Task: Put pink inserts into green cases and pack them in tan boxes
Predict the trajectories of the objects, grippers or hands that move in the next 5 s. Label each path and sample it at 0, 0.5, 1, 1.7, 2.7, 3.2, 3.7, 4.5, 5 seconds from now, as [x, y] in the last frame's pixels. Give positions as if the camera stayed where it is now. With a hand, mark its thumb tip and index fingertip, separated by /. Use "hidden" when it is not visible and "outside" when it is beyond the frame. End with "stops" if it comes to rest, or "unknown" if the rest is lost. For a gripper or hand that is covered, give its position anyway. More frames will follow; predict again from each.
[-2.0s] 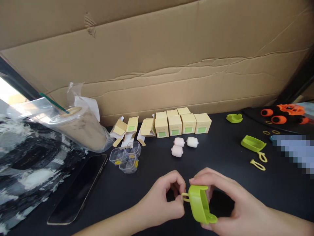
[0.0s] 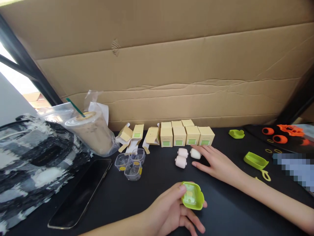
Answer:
green plastic case lid: [192, 195] [185, 194] [187, 199] [188, 201] [191, 213] [192, 207] [185, 192] [218, 184] [217, 179]
white roller insert: [195, 153] [196, 191] [194, 194] [198, 199] [199, 211] [197, 204] [185, 193] [205, 183] [205, 182]
clear plastic case base: [133, 170] [133, 170] [133, 170] [133, 170] [133, 170] [133, 170] [133, 170] [140, 174] [145, 177]
left hand: [184, 182]/[195, 189] [184, 181]/[196, 193] [184, 184]/[203, 203] [189, 189]/[204, 194] [189, 212]/[196, 207] [191, 196]/[203, 207] [197, 196]/[193, 193] [154, 163]/[148, 166] [143, 185]/[141, 190]
right hand: [193, 159]/[190, 146] [198, 202]/[191, 183] [198, 201]/[187, 183] [196, 211]/[187, 187] [206, 217]/[186, 205] [199, 214]/[182, 188] [198, 202]/[183, 188] [212, 192]/[200, 173] [213, 191]/[204, 163]

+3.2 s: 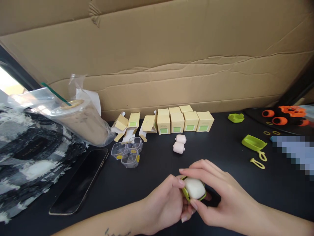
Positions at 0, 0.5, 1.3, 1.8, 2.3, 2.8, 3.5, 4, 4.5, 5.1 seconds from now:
green plastic case lid: [189, 191] [183, 177] [215, 168] [214, 164] [202, 165] [195, 180] [193, 181] [193, 182] [206, 169] [209, 140]
yellow plastic loop: hidden hidden [224, 165] [225, 164] [214, 161] [199, 176] [194, 176] [194, 179] [208, 167] [209, 151]
white roller insert: [195, 188] [183, 178] [205, 169] [206, 167] [195, 171] hidden hidden hidden hidden hidden
clear plastic case base: [130, 158] [130, 158] [138, 162] [143, 164] [190, 181] [186, 184] [189, 188] [190, 189] [202, 177] [207, 146]
tan cardboard box: [149, 125] [149, 125] [149, 125] [149, 125] [149, 125] [149, 125] [149, 125] [149, 125] [149, 125] [148, 111]
left hand: [189, 181]/[200, 190] [194, 181]/[190, 177] [150, 151]/[145, 154] [140, 173]/[139, 177] [190, 198]/[183, 168] [196, 201]/[186, 176] [191, 201]/[185, 177] [190, 199]/[185, 177] [162, 142]/[161, 134] [152, 114]/[140, 105]
right hand: [196, 196]/[180, 174] [195, 186]/[181, 174] [210, 176]/[198, 159] [211, 175]/[203, 148] [201, 175]/[199, 153] [196, 188]/[182, 169] [191, 192]/[179, 171] [194, 192]/[178, 170] [211, 178]/[195, 165] [208, 142]/[206, 123]

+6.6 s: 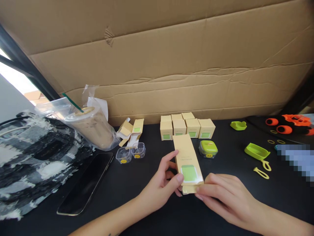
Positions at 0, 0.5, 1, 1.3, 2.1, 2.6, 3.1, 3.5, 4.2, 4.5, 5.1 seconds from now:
green plastic case lid: [209, 147] [209, 147] [209, 147] [209, 147] [207, 146] [207, 180] [202, 179] [196, 186] hidden hidden hidden
yellow plastic loop: [210, 145] [210, 145] [210, 145] [210, 145] [214, 146] [219, 180] [207, 176] [200, 182] hidden hidden hidden
clear plastic case base: [208, 153] [208, 153] [208, 153] [208, 153] [198, 147] [193, 181] [192, 185] hidden hidden hidden hidden
tan cardboard box: [188, 163] [190, 165] [193, 165] [190, 171] [203, 190] [202, 201] [201, 192] [199, 189] [200, 185] [197, 184] [197, 184]
left hand: [182, 175]/[178, 153] [186, 185]/[180, 156] [194, 209]/[183, 159] [187, 190]/[179, 154] [193, 210]/[189, 167] [196, 215]/[180, 178] [192, 208]/[183, 171] [194, 205]/[187, 176] [190, 204]/[192, 177] [191, 205]/[190, 177] [192, 205]/[190, 171]
right hand: [204, 193]/[196, 192] [206, 193]/[198, 194] [206, 187]/[202, 190] [206, 201]/[198, 204] [204, 155]/[203, 138] [206, 197]/[197, 165] [204, 193]/[194, 165] [202, 188]/[190, 183] outside/[200, 177] [207, 178]/[194, 168] [202, 173]/[192, 170]

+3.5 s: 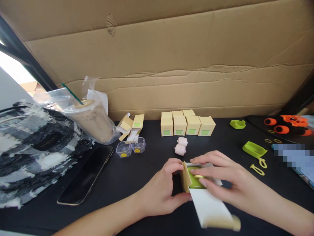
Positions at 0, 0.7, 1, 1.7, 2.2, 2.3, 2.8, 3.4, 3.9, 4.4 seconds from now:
tan cardboard box: [199, 182] [200, 179] [197, 178] [197, 178] [197, 179] [197, 179] [197, 179] [198, 182] [196, 180] [207, 105]
left hand: [192, 198]/[187, 170] [189, 197]/[191, 171] [190, 198]/[190, 171] [191, 197]/[190, 166] [190, 197]/[189, 164] [189, 198]/[188, 164] [189, 201]/[190, 165] [192, 205]/[190, 167] [192, 203]/[184, 161] [182, 188]/[185, 167]
right hand: [201, 181]/[189, 177] [246, 234]/[201, 171] [206, 172]/[194, 163] [201, 168]/[191, 164] [202, 169]/[191, 165] [202, 169]/[191, 164] [203, 172]/[191, 165] [201, 172]/[191, 169] [202, 193]/[191, 172] [202, 103]/[201, 98]

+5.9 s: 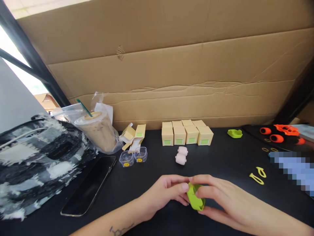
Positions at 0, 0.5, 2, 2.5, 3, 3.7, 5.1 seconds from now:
green plastic case lid: [196, 197] [187, 170] [200, 178] [201, 177] [201, 186] [202, 191] [201, 191]
yellow plastic loop: [257, 179] hidden [201, 182] hidden hidden hidden hidden
left hand: [193, 186]/[197, 182] [182, 173]/[188, 168] [196, 183]/[193, 174] [202, 190]/[197, 178] [204, 191]/[196, 192] [202, 192]/[196, 193] [202, 203]/[194, 197]
right hand: [204, 207]/[195, 205] [229, 175]/[225, 173] [200, 181]/[198, 186] [201, 182]/[201, 186] [199, 187]/[199, 194] [197, 201]/[202, 205] [200, 193]/[200, 200]

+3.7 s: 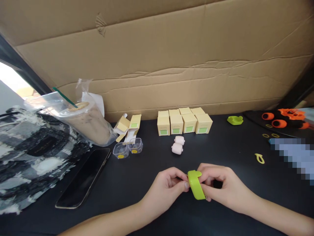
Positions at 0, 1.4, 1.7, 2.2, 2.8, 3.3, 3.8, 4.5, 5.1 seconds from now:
green plastic case lid: [196, 185] [196, 186] [191, 182] [194, 192] [198, 193] [199, 187] [197, 183] [197, 179] [185, 170]
yellow plastic loop: hidden hidden [194, 178] [195, 189] [195, 188] [196, 181] [194, 178] [194, 175] [182, 171]
left hand: [197, 183]/[191, 183] [197, 193]/[188, 187] [193, 185]/[184, 181] [187, 195]/[181, 188] [196, 184]/[192, 186] [190, 174]/[190, 182] [181, 170]/[188, 175] [180, 164]/[186, 164] [178, 163]/[189, 166]
right hand: [192, 191]/[197, 194] [195, 183]/[195, 190] [196, 207]/[191, 161] [195, 211]/[185, 179] [196, 202]/[187, 176] [196, 197]/[192, 172] [193, 194]/[191, 170] [193, 189]/[192, 165] [197, 186]/[185, 154]

